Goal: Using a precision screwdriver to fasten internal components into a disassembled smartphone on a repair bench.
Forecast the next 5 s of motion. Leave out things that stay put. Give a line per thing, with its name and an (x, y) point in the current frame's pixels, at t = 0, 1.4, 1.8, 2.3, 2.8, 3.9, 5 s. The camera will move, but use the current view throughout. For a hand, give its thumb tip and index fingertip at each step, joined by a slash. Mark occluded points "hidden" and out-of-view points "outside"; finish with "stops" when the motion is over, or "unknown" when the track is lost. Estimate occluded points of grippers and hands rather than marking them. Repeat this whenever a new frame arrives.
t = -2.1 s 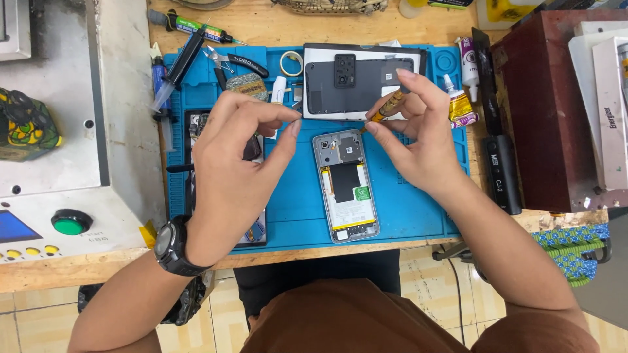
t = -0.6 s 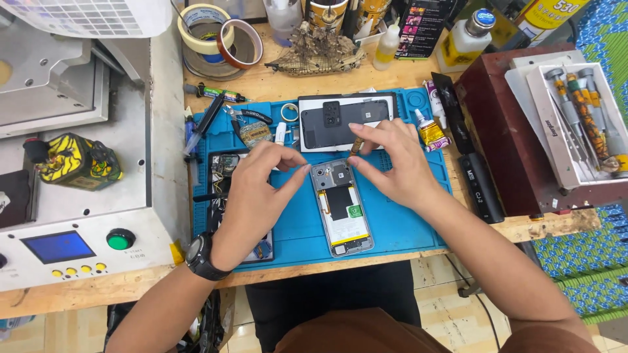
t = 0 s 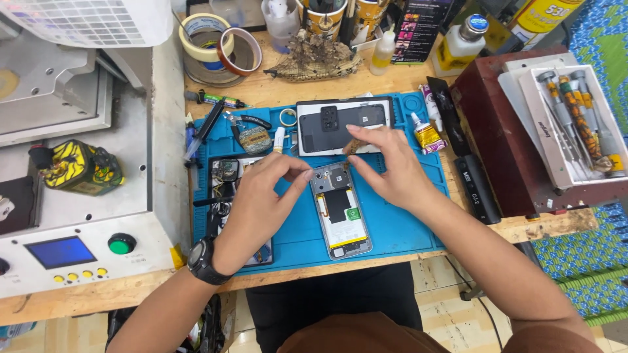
yellow patterned precision screwdriver: (353, 146) (352, 148) (367, 123) (347, 135) (334, 148) (311, 143) (312, 150)
left hand: (308, 174)/(311, 172) (309, 180)/(312, 176) (308, 178)/(303, 176) (307, 181)/(303, 178) (307, 180)/(304, 176) (266, 150)/(271, 146) (260, 148)/(265, 146)
right hand: (349, 159)/(348, 131) (347, 161)/(348, 125) (350, 147)/(384, 77) (335, 158)/(374, 90) (320, 162)/(343, 124) (310, 160)/(312, 121) (317, 161)/(311, 134)

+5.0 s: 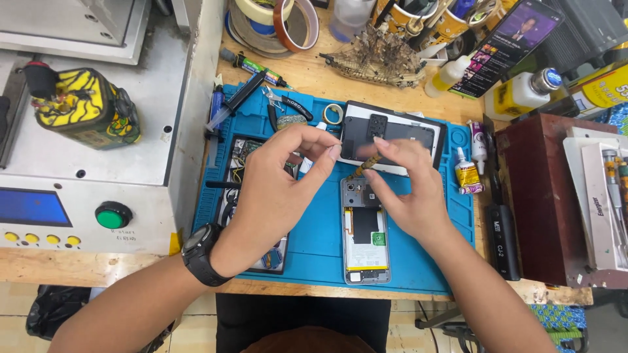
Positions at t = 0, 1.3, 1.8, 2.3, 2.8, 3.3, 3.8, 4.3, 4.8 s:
yellow patterned precision screwdriver: (368, 163) (364, 165) (429, 124) (407, 134) (479, 119) (544, 118) (546, 121) (475, 135) (463, 151)
left hand: (334, 151)/(339, 150) (342, 150)/(343, 143) (346, 156)/(348, 151) (347, 163)/(350, 158) (372, 164)/(372, 161) (378, 167)/(376, 161) (387, 166)/(382, 161) (405, 179)/(398, 176) (388, 199)/(377, 183)
right hand: (367, 175)/(377, 146) (355, 178)/(363, 141) (401, 144)/(450, 93) (387, 151)/(424, 104) (448, 123)/(519, 95) (514, 116)/(591, 103) (519, 117)/(592, 105) (448, 147)/(520, 98) (427, 172)/(512, 115)

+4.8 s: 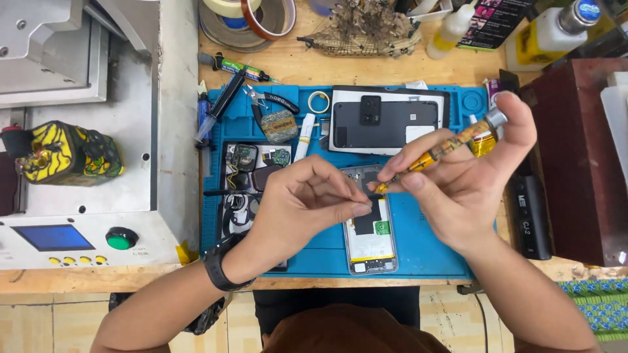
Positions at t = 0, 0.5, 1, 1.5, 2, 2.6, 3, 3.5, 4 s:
yellow patterned precision screwdriver: (440, 151) (436, 176) (423, 186) (419, 178) (367, 151) (350, 169) stops
left hand: (362, 211)/(347, 196) (360, 209)/(344, 188) (358, 208)/(341, 188) (358, 205)/(344, 175) (288, 142)/(285, 130) (286, 143)/(283, 133) (288, 142)/(284, 130) stops
right hand: (406, 174)/(492, 105) (393, 190)/(479, 154) (379, 189)/(459, 178) (379, 174)/(449, 172) (352, 169)/(372, 132) (350, 181)/(346, 148) (352, 176)/(351, 148) stops

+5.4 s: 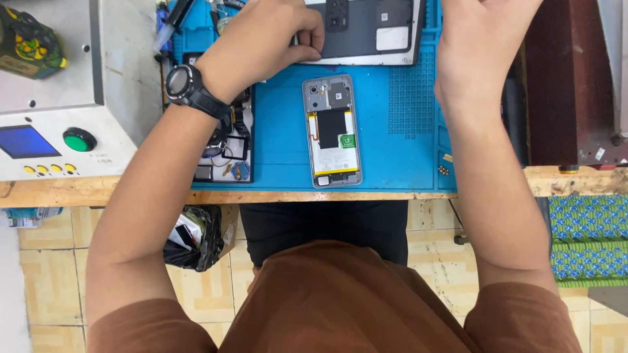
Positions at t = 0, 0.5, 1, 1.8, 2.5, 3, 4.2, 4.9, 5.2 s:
yellow patterned precision screwdriver: hidden hidden hidden (382, 179) (380, 182) (373, 180) (366, 166) (367, 164) (367, 161)
left hand: (316, 50)/(312, 50) (299, 41)/(296, 42) (306, 175)/(287, 178) (318, 214)/(280, 220) (314, 212)/(283, 221) (316, 213)/(284, 220) (294, 199)/(296, 205) (290, 200)/(293, 202) (295, 197)/(294, 201)

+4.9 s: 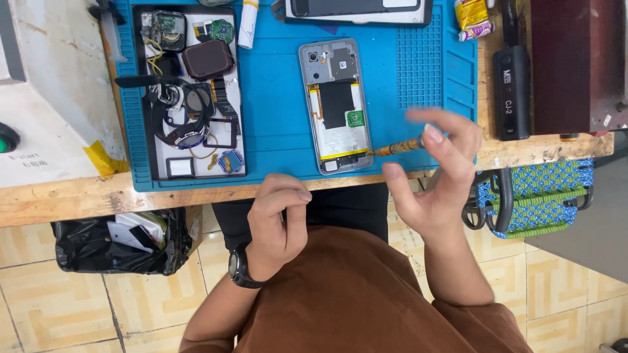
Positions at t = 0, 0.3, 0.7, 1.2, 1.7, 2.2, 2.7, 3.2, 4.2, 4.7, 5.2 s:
yellow patterned precision screwdriver: (397, 148) (400, 145) (408, 149) (406, 173) (406, 187) (353, 155) (344, 158) (332, 171) (373, 176) stops
left hand: (298, 196)/(304, 198) (305, 191)/(308, 197) (321, 201)/(291, 211) (336, 218)/(296, 226) (335, 211)/(304, 218) (326, 184)/(304, 177) (326, 181)/(306, 170) (320, 188)/(305, 169) outside outside outside
right hand: (390, 157)/(426, 132) (382, 149)/(418, 134) (379, 157)/(445, 127) (380, 192)/(461, 130) (367, 195)/(470, 161) (330, 164)/(378, 140) (329, 166)/(370, 133) (314, 178)/(334, 162) (339, 194)/(344, 195) (341, 183)/(353, 199) (337, 177)/(347, 197)

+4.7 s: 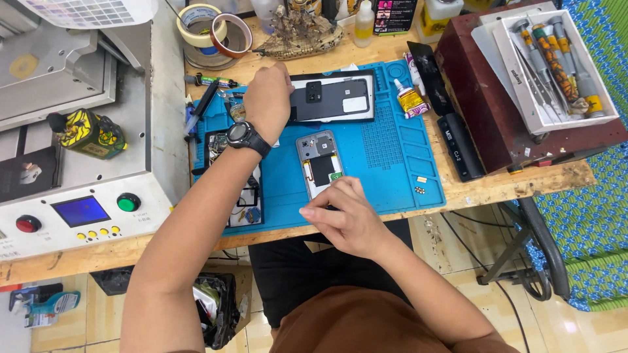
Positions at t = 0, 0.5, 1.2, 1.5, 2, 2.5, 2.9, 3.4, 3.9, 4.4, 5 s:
yellow patterned precision screwdriver: (325, 205) (325, 206) (347, 202) (355, 201) (354, 213) (352, 210) (335, 197) (323, 206) (327, 206) (329, 207) (322, 207)
left hand: (284, 85)/(285, 89) (286, 80)/(283, 81) (295, 208)/(272, 206) (314, 251)/(288, 250) (320, 250)/(291, 247) (326, 247)/(299, 238) (330, 238)/(305, 230) (326, 236)/(306, 228) (283, 117)/(278, 113) (300, 120)/(294, 120) (287, 107)/(286, 107)
right hand: (311, 214)/(303, 214) (311, 212)/(302, 214) (310, 212)/(304, 203) (344, 211)/(381, 167) (342, 225)/(378, 185) (341, 219)/(375, 186) (332, 207)/(341, 184) (320, 216)/(320, 195) (324, 216)/(330, 198) (321, 220)/(330, 200) (321, 206)/(319, 198)

